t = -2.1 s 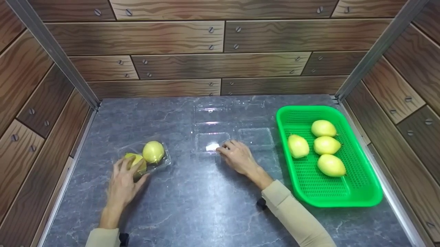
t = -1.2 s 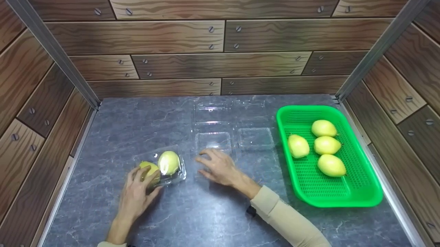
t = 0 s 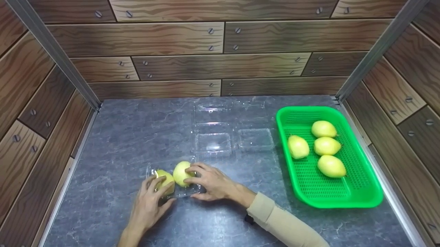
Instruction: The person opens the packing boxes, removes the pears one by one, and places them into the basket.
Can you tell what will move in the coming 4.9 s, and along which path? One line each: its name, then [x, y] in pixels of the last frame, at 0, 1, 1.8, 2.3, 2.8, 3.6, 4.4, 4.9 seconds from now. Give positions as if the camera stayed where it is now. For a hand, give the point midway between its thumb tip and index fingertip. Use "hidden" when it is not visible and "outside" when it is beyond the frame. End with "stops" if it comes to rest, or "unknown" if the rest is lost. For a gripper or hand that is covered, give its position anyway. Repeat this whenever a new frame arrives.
clear plastic clamshell box: [174, 180] [189, 183] [201, 185] [209, 187] [214, 187] stops
yellow pear: [184, 174] [199, 179] [211, 183] [218, 185] [223, 186] [221, 187] [224, 191] [225, 191]
yellow pear: [164, 182] [178, 185] [190, 182] [197, 181] [202, 181] [202, 181] stops
left hand: [182, 192] [196, 197] [205, 199] [212, 200] [214, 199] [206, 196] [207, 191] [192, 184]
right hand: [195, 191] [210, 198] [221, 204] [227, 207] [230, 208] [235, 201] [235, 204] [239, 201]

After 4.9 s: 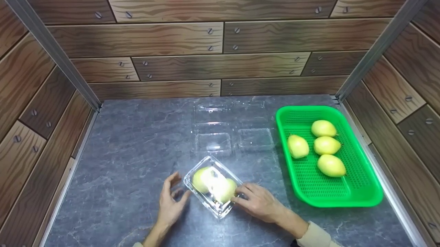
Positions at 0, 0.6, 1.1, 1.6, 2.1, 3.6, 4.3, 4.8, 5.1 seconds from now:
left hand: [192, 183] [198, 191] [201, 192] [201, 193] [202, 193] [208, 194] stops

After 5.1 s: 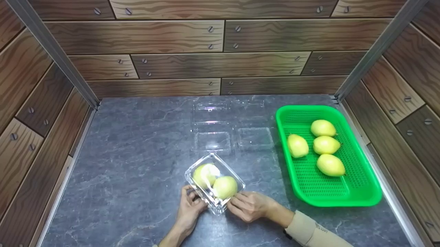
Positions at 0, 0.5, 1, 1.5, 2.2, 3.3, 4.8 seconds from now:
yellow pear: [205, 176] [205, 175] [203, 177] [203, 180] [202, 180] [202, 180] [205, 190]
left hand: [210, 194] [210, 194] [209, 196] [208, 199] [193, 183] [195, 169] [200, 188]
right hand: [235, 206] [236, 205] [240, 194] [244, 191] [253, 186] [253, 183] [254, 165]

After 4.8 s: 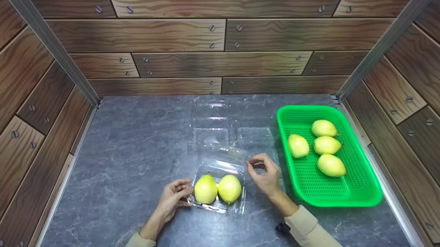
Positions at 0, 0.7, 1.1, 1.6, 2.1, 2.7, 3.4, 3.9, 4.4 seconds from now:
clear plastic clamshell box: [219, 183] [219, 181] [218, 181] [219, 182] [219, 183] [219, 185] [221, 191] stops
yellow pear: [230, 189] [229, 187] [229, 187] [231, 188] [229, 190] [230, 196] [232, 203] stops
yellow pear: [206, 189] [206, 189] [206, 190] [208, 196] [207, 199] [207, 204] [208, 211] stops
left hand: [200, 187] [203, 177] [204, 179] [205, 186] [203, 189] [203, 194] [204, 200] stops
right hand: [255, 165] [253, 160] [252, 157] [250, 156] [247, 152] [245, 152] [246, 159] stops

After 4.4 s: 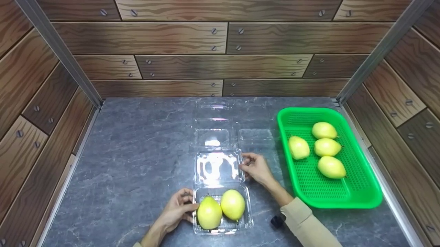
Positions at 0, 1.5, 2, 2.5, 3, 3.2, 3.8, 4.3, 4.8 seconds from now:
yellow pear: [233, 204] [233, 204] [233, 204] [233, 204] [233, 202] [233, 202] [232, 201] [232, 199] [248, 187]
right hand: [246, 164] [248, 166] [241, 186] [236, 197] [232, 201] [232, 203] [233, 207] [233, 203] [248, 191]

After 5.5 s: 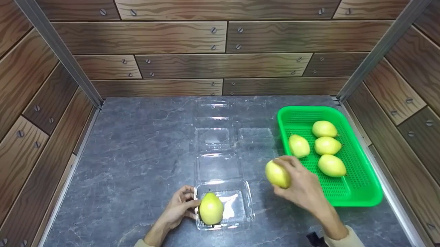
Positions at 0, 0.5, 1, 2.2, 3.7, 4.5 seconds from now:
yellow pear: [278, 174] [307, 170] [326, 174] [335, 179] [330, 180] [330, 180]
right hand: [279, 176] [306, 171] [325, 174] [334, 180] [313, 170] [263, 185]

